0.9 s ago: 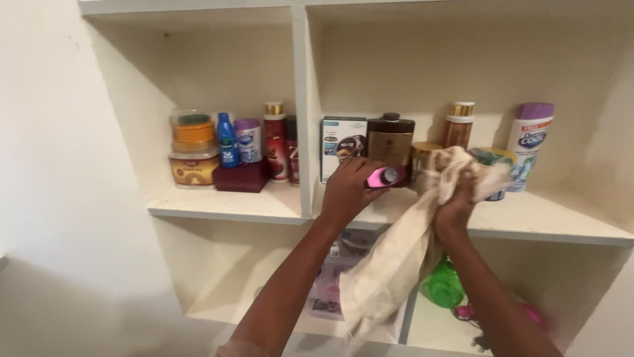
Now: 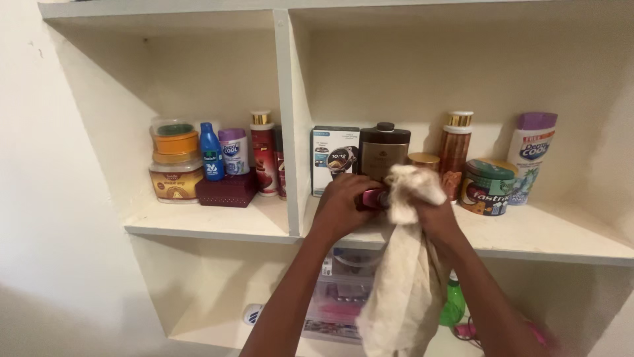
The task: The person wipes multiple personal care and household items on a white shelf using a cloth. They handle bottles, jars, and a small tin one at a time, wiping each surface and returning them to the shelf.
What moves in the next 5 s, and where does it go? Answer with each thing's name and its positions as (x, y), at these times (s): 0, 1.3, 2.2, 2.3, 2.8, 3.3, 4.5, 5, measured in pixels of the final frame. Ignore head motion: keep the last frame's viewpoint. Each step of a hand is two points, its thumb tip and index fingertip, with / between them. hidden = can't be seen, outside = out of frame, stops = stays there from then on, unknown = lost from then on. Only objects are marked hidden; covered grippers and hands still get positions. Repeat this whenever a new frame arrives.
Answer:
left hand: (376, 213)/(379, 188) (376, 212)/(377, 187) (370, 214)/(377, 194) (367, 219)/(376, 199) (372, 217)/(377, 193) (374, 215)/(379, 195) (379, 200)/(371, 174) (374, 188)/(361, 166)
right hand: (410, 197)/(408, 174) (410, 200)/(418, 171) (394, 218)/(395, 184) (392, 212)/(395, 184) (395, 219)/(396, 186) (391, 222)/(395, 186) (396, 208)/(402, 181) (405, 202)/(421, 173)

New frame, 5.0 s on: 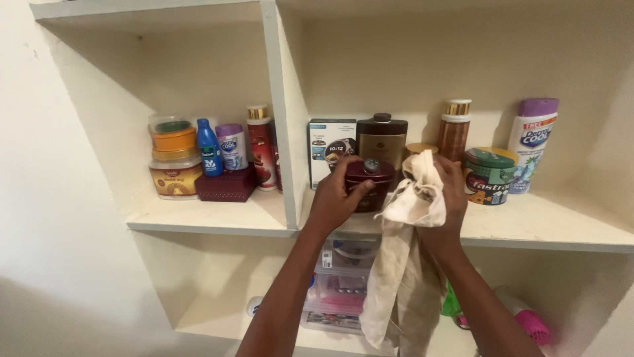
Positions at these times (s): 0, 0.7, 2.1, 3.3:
cream cleaning cloth: (404, 253) (397, 267) (388, 254) (398, 276)
left hand: (372, 181)/(359, 160) (353, 166)/(350, 151) (353, 165)/(360, 153) (355, 167)/(353, 152)
right hand: (403, 195)/(419, 165) (386, 221)/(375, 188) (382, 195)/(382, 174) (380, 228)/(370, 194)

